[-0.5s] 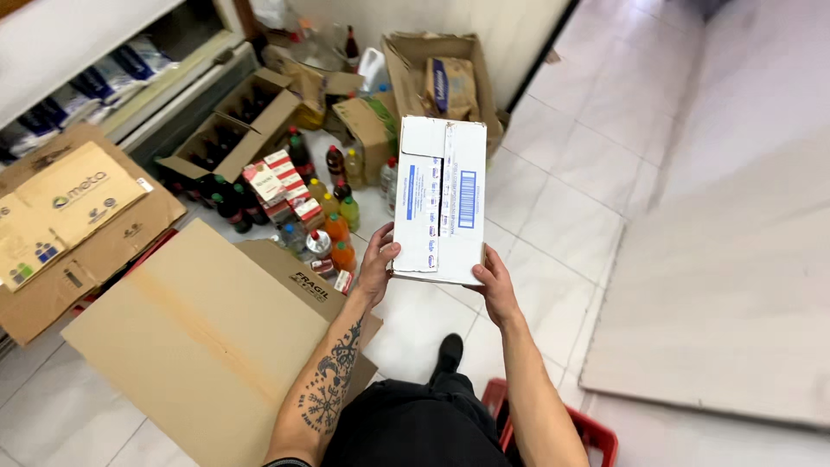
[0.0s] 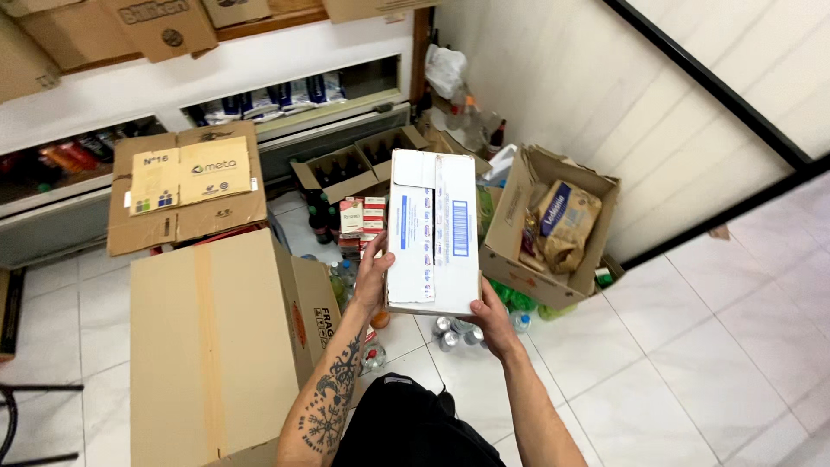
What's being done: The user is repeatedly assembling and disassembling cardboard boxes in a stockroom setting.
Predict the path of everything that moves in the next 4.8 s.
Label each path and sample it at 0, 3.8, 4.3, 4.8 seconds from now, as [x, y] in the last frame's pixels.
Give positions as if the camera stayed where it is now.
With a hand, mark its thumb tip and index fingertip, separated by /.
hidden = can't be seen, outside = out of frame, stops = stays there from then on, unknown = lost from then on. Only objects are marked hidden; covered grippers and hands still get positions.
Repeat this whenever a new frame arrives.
white Escolar carton: [433, 231] outside stops
right hand: [466, 297]/[466, 266] outside/[308, 7] [333, 135]/[327, 149] [344, 295]/[340, 308]

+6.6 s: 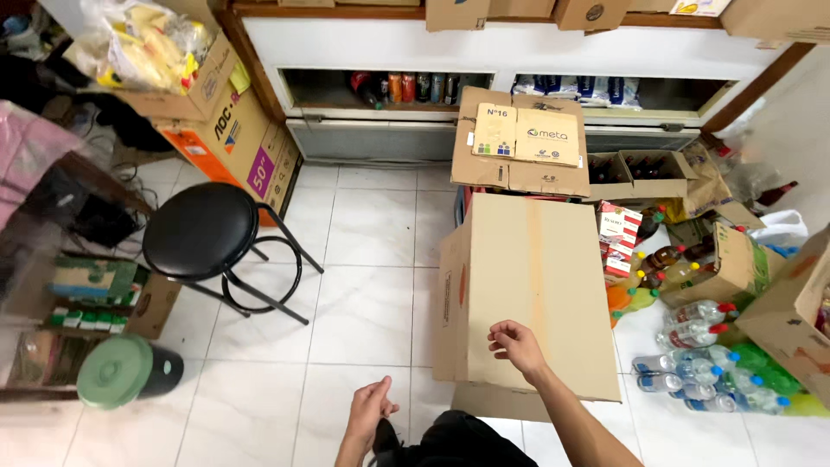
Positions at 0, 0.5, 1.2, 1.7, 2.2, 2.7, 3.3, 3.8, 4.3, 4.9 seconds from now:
small tan Meta cardboard box: [527, 135] [527, 135] [527, 135] [527, 131] [531, 137] [533, 149] [521, 156] [543, 164] [545, 229] [559, 240]
left hand: [390, 376]/[386, 401] [413, 282]/[396, 283] [475, 169]/[471, 177] [491, 145]/[476, 142] [506, 135]/[477, 133] [503, 149]/[482, 137] [500, 145]/[491, 115] [505, 136]/[513, 133] [534, 181]/[551, 179] [553, 192]/[592, 189]
right hand: [497, 332]/[491, 332] [479, 311]/[472, 313] [527, 255]/[524, 253] [500, 227]/[498, 227] [507, 224]/[506, 226] [505, 242]/[507, 238] [501, 231]/[501, 227] [510, 234]/[517, 232] [537, 269]/[546, 281] [524, 270]/[542, 289]

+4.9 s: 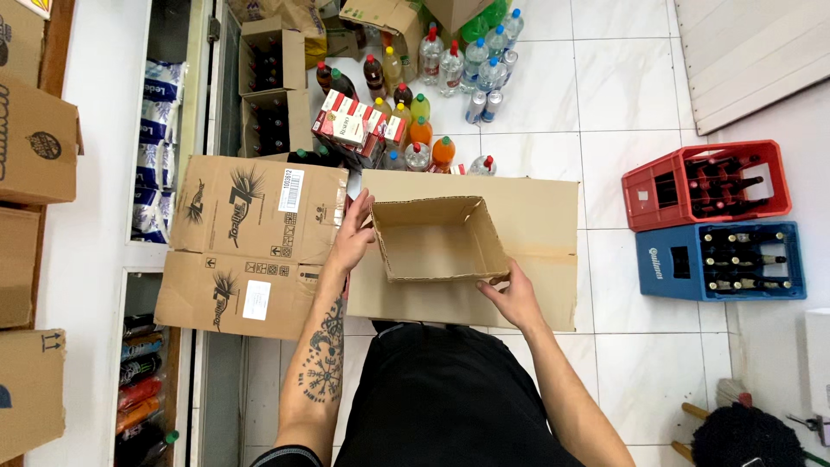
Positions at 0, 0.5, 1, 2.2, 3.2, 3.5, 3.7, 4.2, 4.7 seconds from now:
small tan Meta cardboard box: [438, 239] [434, 242] [432, 248] [441, 259] [439, 257] [440, 256] [440, 256] [441, 257] [442, 223]
left hand: [371, 239]/[368, 190] [377, 230]/[397, 206] [371, 232]/[398, 206] [409, 235]/[414, 230] [429, 252]/[444, 251] [423, 254]/[444, 249] [411, 253]/[407, 221] [404, 247]/[389, 223] [373, 233]/[377, 217]
right hand: [478, 285]/[493, 261] [474, 285]/[477, 274] [468, 284]/[469, 283] [487, 244]/[495, 239] [486, 243]/[494, 236] [469, 247]/[484, 239] [467, 246]/[485, 234] [472, 240]/[491, 235] [485, 261]/[500, 239]

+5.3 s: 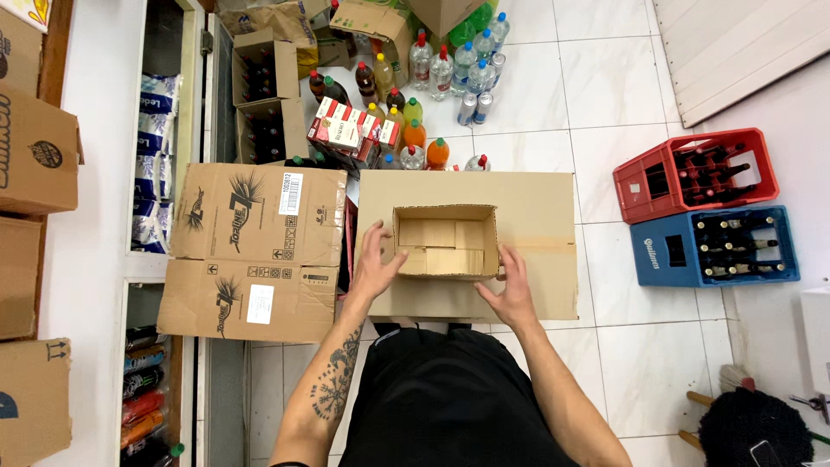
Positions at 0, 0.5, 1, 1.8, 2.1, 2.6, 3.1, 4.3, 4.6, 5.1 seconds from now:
small tan Meta cardboard box: [445, 241] [444, 241] [447, 241] [448, 252] [452, 253] [450, 253] [450, 257] [458, 248] [477, 254] [529, 277]
left hand: [405, 252]/[397, 237] [387, 238]/[405, 199] [404, 241]/[411, 193] [420, 226]/[424, 222] [422, 234]/[421, 227] [417, 249]/[433, 242] [450, 254]/[470, 249] [422, 249]/[407, 225] [446, 256]/[428, 234] [480, 264]/[472, 241]
right hand: [476, 284]/[498, 244] [478, 289]/[484, 288] [473, 264]/[485, 247] [482, 237]/[492, 234] [505, 236]/[507, 231] [484, 237]/[494, 239] [485, 241]/[494, 242] [493, 248]/[506, 230] [515, 250]/[528, 234] [580, 308]/[592, 283]

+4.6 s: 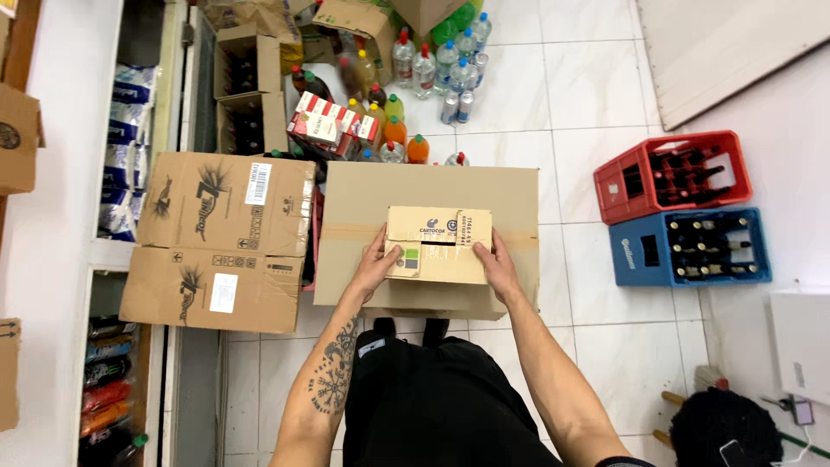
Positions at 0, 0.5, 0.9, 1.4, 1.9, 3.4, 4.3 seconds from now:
small tan Meta cardboard box: [438, 244] [486, 267] [579, 275] [683, 250] [672, 132] outside outside
left hand: [406, 245]/[391, 223] [439, 253]/[434, 231] [529, 254]/[515, 241] [638, 250]/[612, 227] [606, 145]/[588, 140] [397, 3]/[382, 26] outside/[283, 18]
right hand: [476, 240]/[491, 225] [533, 297]/[548, 274] [635, 316]/[647, 294] [742, 277]/[737, 259] [748, 150]/[740, 131] outside outside

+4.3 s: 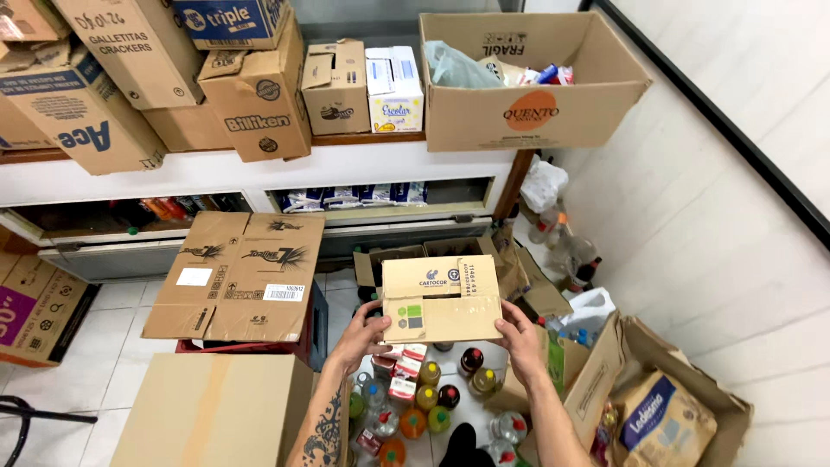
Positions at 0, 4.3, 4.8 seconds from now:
small tan Meta cardboard box: [441, 298] [394, 56] hidden
left hand: [393, 317]/[380, 305] [400, 239]/[398, 232] [325, 341]/[325, 336]
right hand: [494, 320]/[496, 299] [539, 412]/[530, 407] outside/[508, 463]

